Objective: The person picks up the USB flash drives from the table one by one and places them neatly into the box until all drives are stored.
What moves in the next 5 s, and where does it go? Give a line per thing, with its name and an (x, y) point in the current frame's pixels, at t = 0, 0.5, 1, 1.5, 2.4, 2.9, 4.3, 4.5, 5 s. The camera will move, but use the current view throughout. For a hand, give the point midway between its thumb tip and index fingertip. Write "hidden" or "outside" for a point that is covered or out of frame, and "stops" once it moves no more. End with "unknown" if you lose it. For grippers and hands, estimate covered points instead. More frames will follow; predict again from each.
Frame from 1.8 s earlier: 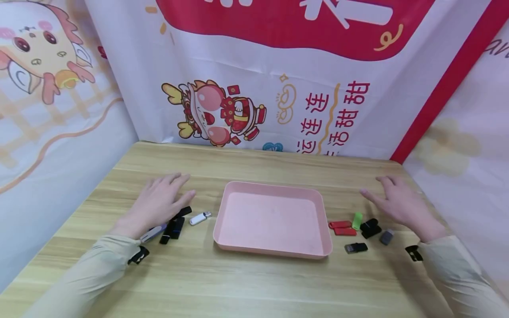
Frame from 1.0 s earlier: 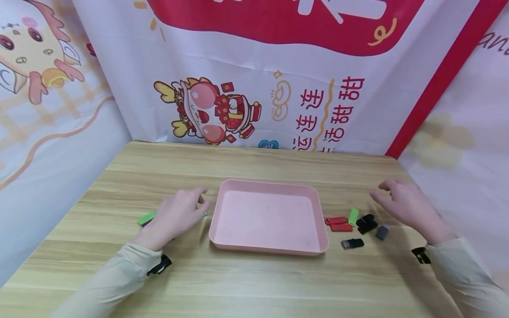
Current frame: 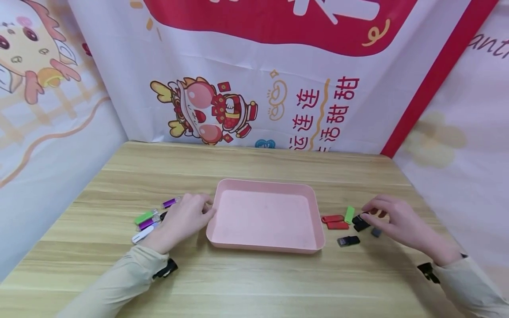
black USB flash drive: (348, 241) (348, 241) (348, 241) (348, 241) (348, 241) (350, 232) (296, 195) stops
right hand: (357, 215) (351, 235) (349, 241) (349, 241) (351, 242) (352, 234) (298, 199) stops

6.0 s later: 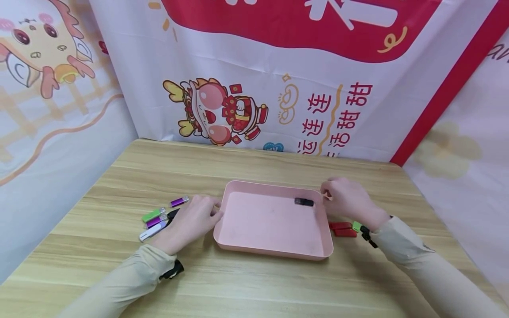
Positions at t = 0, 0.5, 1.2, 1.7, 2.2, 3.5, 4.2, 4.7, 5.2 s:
right hand: (319, 198) (337, 203) (346, 212) (349, 219) (353, 220) (349, 233) stops

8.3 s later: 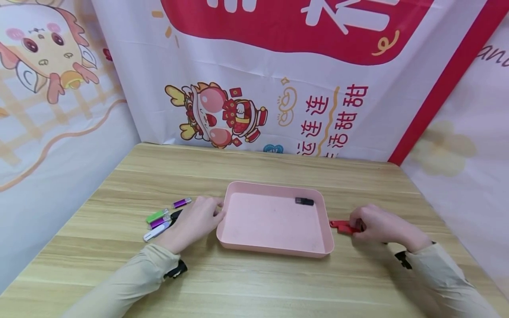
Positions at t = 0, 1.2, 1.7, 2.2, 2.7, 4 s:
red USB flash drive: (348, 230) (344, 208) (330, 198) (315, 200) (306, 204) (304, 207)
right hand: (351, 232) (344, 212) (329, 204) (313, 206) (307, 208) (305, 209)

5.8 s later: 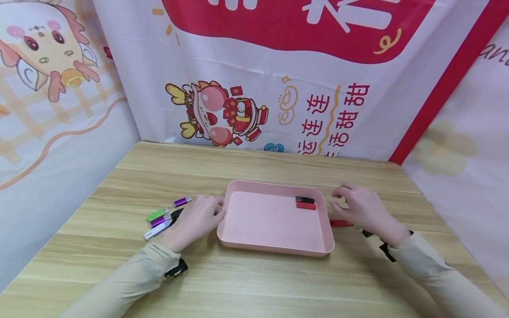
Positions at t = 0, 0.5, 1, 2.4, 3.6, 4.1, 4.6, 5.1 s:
right hand: (328, 201) (350, 207) (353, 211) (344, 221) stops

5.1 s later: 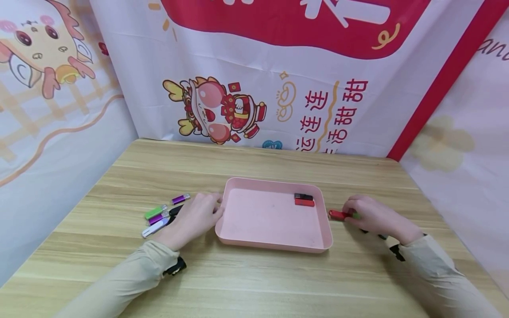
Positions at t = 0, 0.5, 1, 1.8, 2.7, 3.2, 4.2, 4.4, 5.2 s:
red USB flash drive: (340, 215) (341, 214) (342, 211) (339, 204) (323, 196) (312, 201) (305, 208) stops
right hand: (341, 218) (341, 217) (343, 215) (340, 210) (323, 204) (311, 206) (308, 209) (309, 209) (319, 199)

